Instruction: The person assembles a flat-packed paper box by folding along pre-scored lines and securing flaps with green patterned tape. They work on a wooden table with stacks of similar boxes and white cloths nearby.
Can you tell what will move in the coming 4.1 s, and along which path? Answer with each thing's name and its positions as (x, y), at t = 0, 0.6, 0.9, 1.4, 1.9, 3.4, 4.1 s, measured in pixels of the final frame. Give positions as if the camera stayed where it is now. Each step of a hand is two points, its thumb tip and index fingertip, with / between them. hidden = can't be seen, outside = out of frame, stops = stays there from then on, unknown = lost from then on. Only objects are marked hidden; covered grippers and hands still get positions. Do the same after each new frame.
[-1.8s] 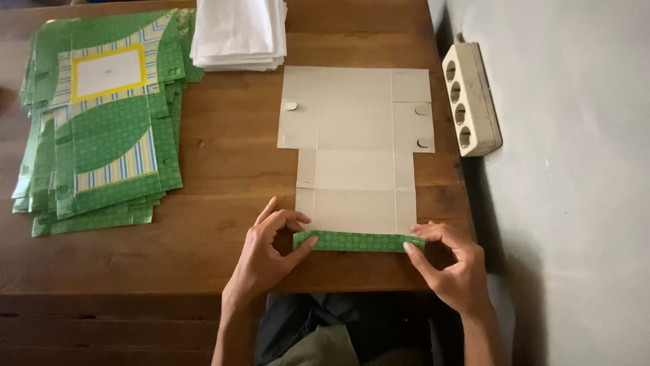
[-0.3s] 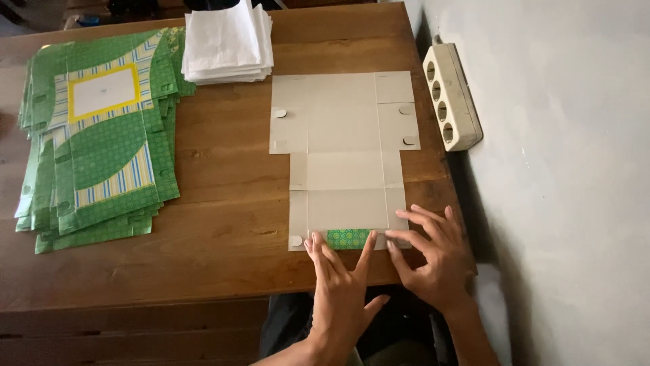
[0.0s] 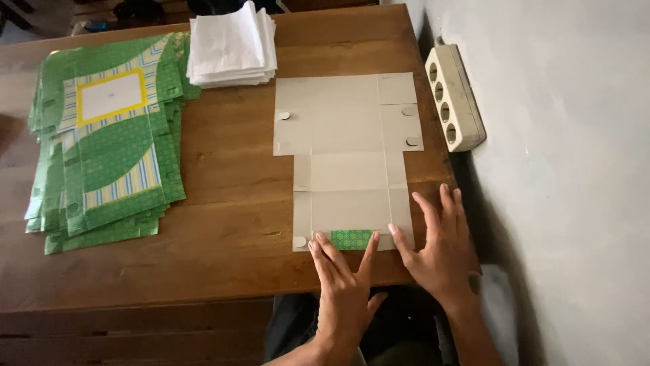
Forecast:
left hand: (386, 298)/(381, 233) (371, 274)/(381, 234) (365, 275)/(382, 233) (368, 270)/(381, 233) (354, 261)/(380, 234) (377, 290)/(368, 232) (313, 250)/(314, 230)
right hand: (394, 229)/(416, 196) (392, 245)/(417, 205) (393, 245)/(426, 205) (382, 221)/(416, 183) (393, 251)/(426, 205) (384, 235)/(389, 200) (330, 247)/(354, 202)

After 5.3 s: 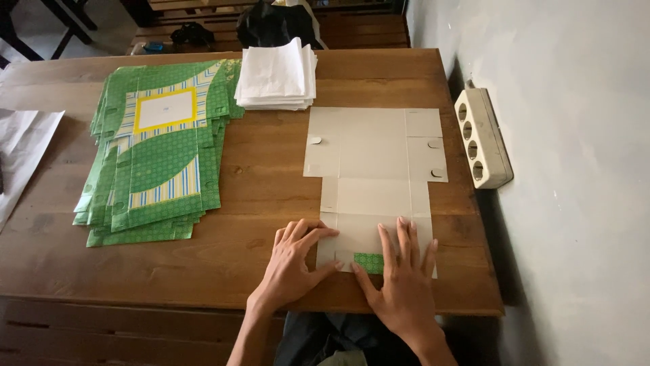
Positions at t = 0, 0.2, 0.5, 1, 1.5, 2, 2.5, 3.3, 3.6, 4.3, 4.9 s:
flat green patterned paper box: (374, 190) (374, 190) (373, 190) (373, 190) (373, 191) (375, 192) (385, 204) (384, 206) (383, 204) (373, 202) (372, 203)
left hand: (340, 263)/(336, 234) (342, 250)/(334, 236) (341, 252)/(337, 233) (339, 269)/(337, 235) (344, 258)/(334, 248) (328, 271)/(322, 271) (322, 273)/(332, 281) (343, 306)/(342, 280) (389, 304)/(392, 258) (403, 311)/(395, 243) (403, 319)/(394, 244)
right hand: (354, 267)/(380, 226) (354, 266)/(380, 225) (354, 267)/(380, 225) (353, 266)/(380, 225) (359, 267)/(381, 227) (435, 285)/(430, 276) (434, 275)/(426, 288) (443, 307)/(433, 305) (425, 297)/(439, 265) (425, 280)/(434, 253) (425, 281)/(431, 276)

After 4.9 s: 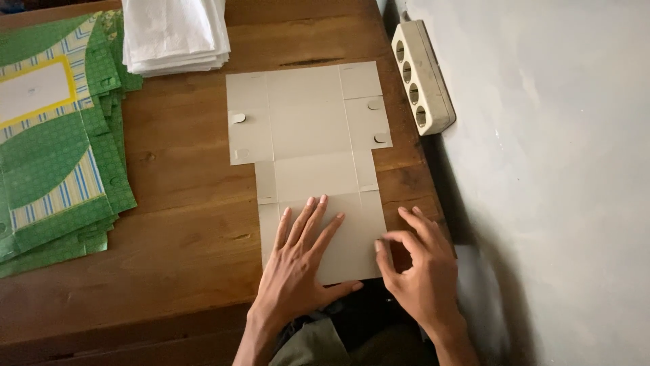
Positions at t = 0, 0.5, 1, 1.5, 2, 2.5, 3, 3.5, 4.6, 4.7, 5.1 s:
left hand: (362, 286)/(344, 213) (361, 285)/(343, 214) (361, 282)/(353, 217) (353, 249)/(351, 220) stops
right hand: (379, 244)/(385, 238) (371, 246)/(370, 240) (361, 257)/(354, 246) (369, 250)/(373, 237) (362, 222)/(383, 219) (359, 195)/(383, 188) (367, 253)/(391, 230) (365, 236)/(385, 219) (368, 255)/(388, 229) (369, 259)/(387, 234) (362, 234)/(379, 212)

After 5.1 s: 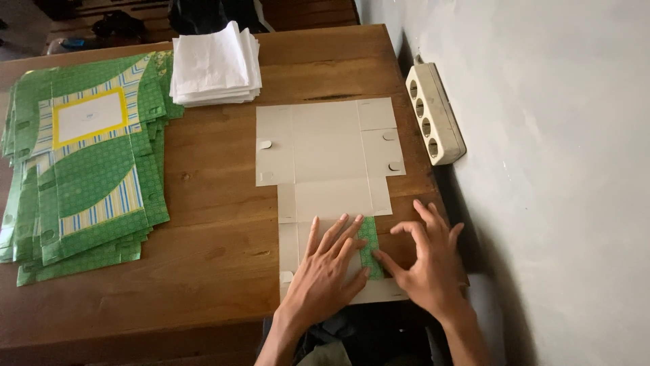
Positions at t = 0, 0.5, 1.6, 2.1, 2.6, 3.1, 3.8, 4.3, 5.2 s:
left hand: (369, 270)/(367, 244) (368, 270)/(366, 246) (310, 261)/(296, 248) (313, 284)/(285, 255) (312, 279)/(279, 247) (312, 258)/(292, 232) (311, 259)/(315, 249) (308, 217)/(311, 188) (318, 270)/(311, 188)
right hand: (376, 255)/(393, 235) (373, 216)/(390, 201) (381, 241)/(365, 226) (341, 260)/(334, 240) (342, 260)/(334, 239) (339, 259)/(336, 238) (325, 275)/(318, 243) (329, 268)/(324, 236) (328, 270)/(319, 236)

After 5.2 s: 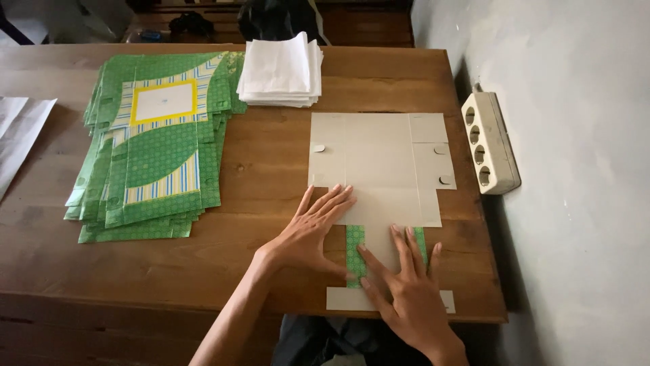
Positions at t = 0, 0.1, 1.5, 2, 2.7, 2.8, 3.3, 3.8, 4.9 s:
flat green patterned paper box: (381, 203) (381, 203) (381, 204) (381, 204) (381, 203) (381, 203) (382, 204) (382, 203) (398, 237)
left hand: (353, 280)/(357, 198) (354, 277)/(357, 198) (353, 289)/(358, 200) (355, 283)/(359, 202) (352, 231)/(352, 188) (354, 241)/(354, 191) (353, 293)/(358, 200) (357, 262)/(367, 210) (323, 217)/(318, 194)
right hand: (363, 281)/(358, 246) (363, 281)/(358, 246) (363, 280)/(359, 246) (363, 281)/(359, 246) (363, 280)/(360, 246) (362, 280)/(359, 245) (363, 281)/(360, 246) (370, 286)/(364, 249) (500, 208)/(488, 186)

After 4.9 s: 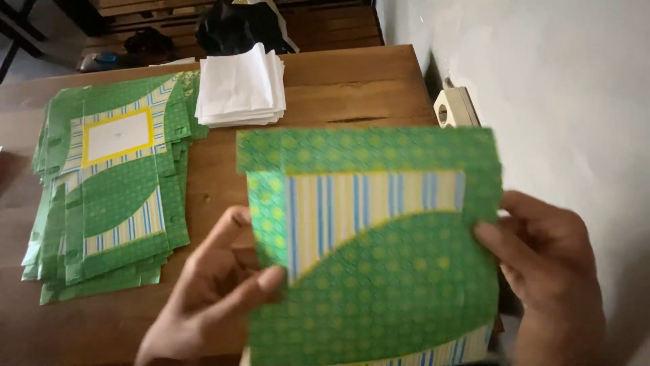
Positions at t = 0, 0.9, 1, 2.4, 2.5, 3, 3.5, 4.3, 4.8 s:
flat green patterned paper box: (371, 280) (334, 262) stops
left hand: (283, 274)/(275, 245) (347, 225)/(345, 171) (346, 224)/(352, 179) (353, 226)/(347, 201) stops
right hand: (478, 230)/(464, 204) (365, 190)/(367, 193) (363, 191)/(358, 189) (356, 237)/(353, 161) (357, 241)/(351, 159) (351, 222)/(350, 161) (357, 181)/(352, 160) (353, 241)/(351, 159) (355, 183)/(351, 160)

